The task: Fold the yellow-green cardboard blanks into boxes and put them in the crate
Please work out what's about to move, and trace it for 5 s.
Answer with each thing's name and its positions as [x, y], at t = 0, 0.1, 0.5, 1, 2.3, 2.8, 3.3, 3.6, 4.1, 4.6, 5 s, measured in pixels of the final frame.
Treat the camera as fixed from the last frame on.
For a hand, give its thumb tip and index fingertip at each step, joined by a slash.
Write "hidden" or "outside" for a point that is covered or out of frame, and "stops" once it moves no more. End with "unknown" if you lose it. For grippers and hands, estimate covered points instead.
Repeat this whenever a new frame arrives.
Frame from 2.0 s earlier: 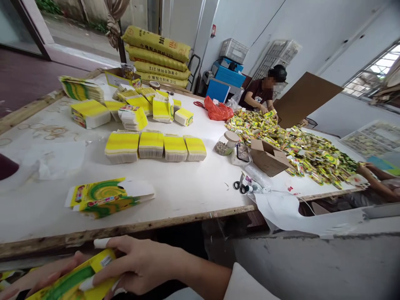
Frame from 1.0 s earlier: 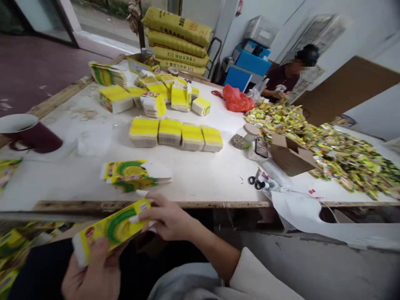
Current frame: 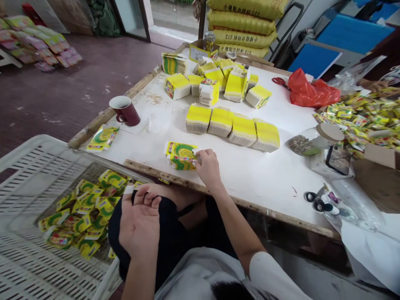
yellow-green cardboard box: [183, 152] [183, 153] [172, 174] [161, 205] [178, 208] [180, 196] [180, 192] [191, 202] [191, 206] [183, 211] [55, 207]
left hand: [127, 201]/[135, 188] [142, 199]/[148, 188] [167, 196]/[170, 184] [158, 204]/[173, 194] [188, 233]/[163, 184] [193, 213]/[173, 187] [190, 208]/[175, 186] [199, 213]/[187, 191] [193, 215]/[186, 189] [186, 224]/[178, 200] [85, 231]/[116, 196]
right hand: [195, 161]/[194, 156] [194, 161]/[194, 156] [192, 182]/[191, 177] [182, 216]/[183, 216] [209, 197]/[204, 204] unknown

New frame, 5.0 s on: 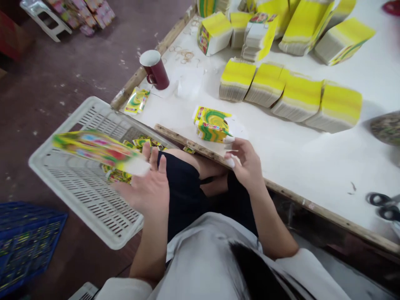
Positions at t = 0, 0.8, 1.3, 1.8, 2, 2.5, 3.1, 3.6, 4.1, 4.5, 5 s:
yellow-green cardboard box: [216, 119] [186, 170] [188, 174] [210, 175] [209, 185] [215, 178] [213, 176] [215, 184] [212, 176] hidden hidden
yellow-green cardboard box: hidden [217, 121] [217, 121] [217, 121] [217, 121] [217, 121] [217, 121] [217, 121] [217, 121] [216, 120] [201, 137]
left hand: [124, 175]/[147, 152] [182, 163]/[192, 155] [197, 177]/[188, 171] [170, 177]/[186, 151] [221, 203]/[210, 159] [217, 193]/[209, 180] [216, 188]/[203, 163] [219, 199]/[210, 166] [214, 192]/[206, 168] [124, 171]/[163, 152] [184, 166]/[188, 152]
right hand: [225, 155]/[228, 140] [203, 185]/[208, 178] [199, 189]/[198, 180] [233, 171]/[226, 175] [223, 187]/[214, 190] [213, 177]/[201, 169] [216, 175]/[212, 162] [221, 192]/[213, 190] [215, 188]/[215, 160] [228, 133]/[230, 125] [217, 152]/[222, 145]

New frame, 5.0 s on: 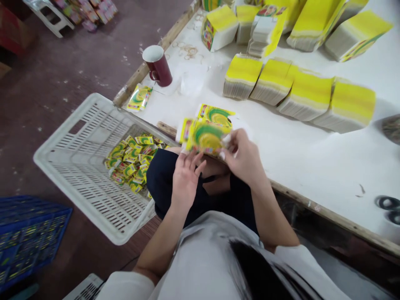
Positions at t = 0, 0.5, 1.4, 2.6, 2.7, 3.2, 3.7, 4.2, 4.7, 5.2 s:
yellow-green cardboard box: [204, 136] [193, 172] [218, 176] [198, 167] [144, 160] hidden hidden hidden hidden hidden
yellow-green cardboard box: [219, 115] [219, 115] [219, 115] [219, 115] [219, 115] [218, 118] [201, 168] [198, 173] [216, 174] [229, 186]
left hand: [187, 165]/[191, 151] [185, 182]/[202, 163] [216, 189]/[209, 162] [207, 183]/[189, 159] [143, 183]/[162, 156] [190, 170]/[195, 159] [198, 167]/[206, 152] [186, 184]/[200, 162] [225, 208]/[214, 161] [221, 196]/[223, 170]
right hand: [220, 151]/[225, 144] [201, 192]/[209, 177] [228, 171]/[213, 164] [218, 184]/[229, 146] [222, 157]/[224, 144] [229, 131]/[231, 126] [220, 174]/[227, 171] [209, 186]/[212, 175] [225, 186]/[216, 189] [225, 184]/[211, 163]

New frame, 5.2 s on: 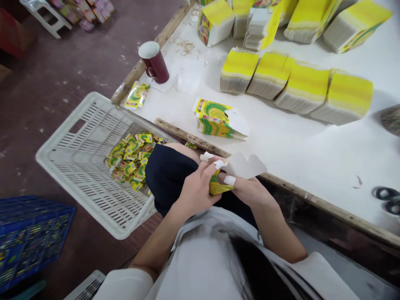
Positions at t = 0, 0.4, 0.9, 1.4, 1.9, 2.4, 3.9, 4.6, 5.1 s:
yellow-green cardboard box: [224, 177] [223, 174] [211, 173] [140, 150] hidden hidden hidden hidden hidden
yellow-green cardboard box: [217, 112] [217, 112] [217, 112] [217, 112] [213, 112] [184, 166] [214, 169] [209, 163] hidden
left hand: [219, 189]/[220, 163] [221, 188]/[218, 159] [212, 185]/[207, 157] [124, 175]/[149, 142] [186, 161]/[193, 146] [172, 170]/[193, 155] [219, 182]/[209, 151] [215, 174]/[201, 150] [172, 157]/[169, 145]
right hand: [220, 175]/[208, 156] [217, 183]/[214, 151] [218, 181]/[206, 173] [219, 139]/[224, 126] [223, 129]/[229, 122] [191, 193]/[202, 169] [216, 174]/[208, 154] [214, 174]/[218, 146] [222, 123]/[226, 117]

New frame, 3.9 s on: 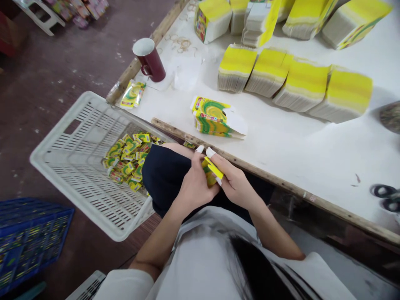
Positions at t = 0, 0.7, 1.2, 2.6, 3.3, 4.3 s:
yellow-green cardboard box: [215, 111] [215, 111] [212, 109] [212, 162] [211, 171] [195, 156]
left hand: [217, 183]/[206, 151] [213, 175]/[198, 150] [168, 158]/[165, 147] [221, 185]/[209, 154] [214, 181]/[204, 152] [201, 169]/[184, 149]
right hand: [214, 175]/[206, 155] [212, 175]/[215, 146] [220, 122]/[224, 116] [222, 173]/[218, 158] [216, 175]/[209, 155] [214, 161]/[231, 129]

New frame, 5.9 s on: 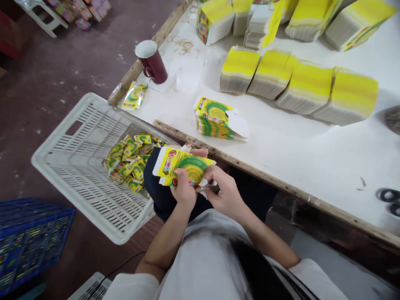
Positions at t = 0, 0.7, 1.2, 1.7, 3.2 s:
yellow-green cardboard box: [184, 167] [193, 172] [215, 175] [224, 171] [219, 181]
left hand: [177, 164]/[189, 154] [195, 171]/[193, 166] [218, 203]/[206, 155] [223, 185]/[212, 156] unknown
right hand: [200, 188]/[205, 188] [210, 174]/[215, 174] [231, 173]/[223, 181] [234, 169]/[216, 160] [221, 164]/[209, 167]

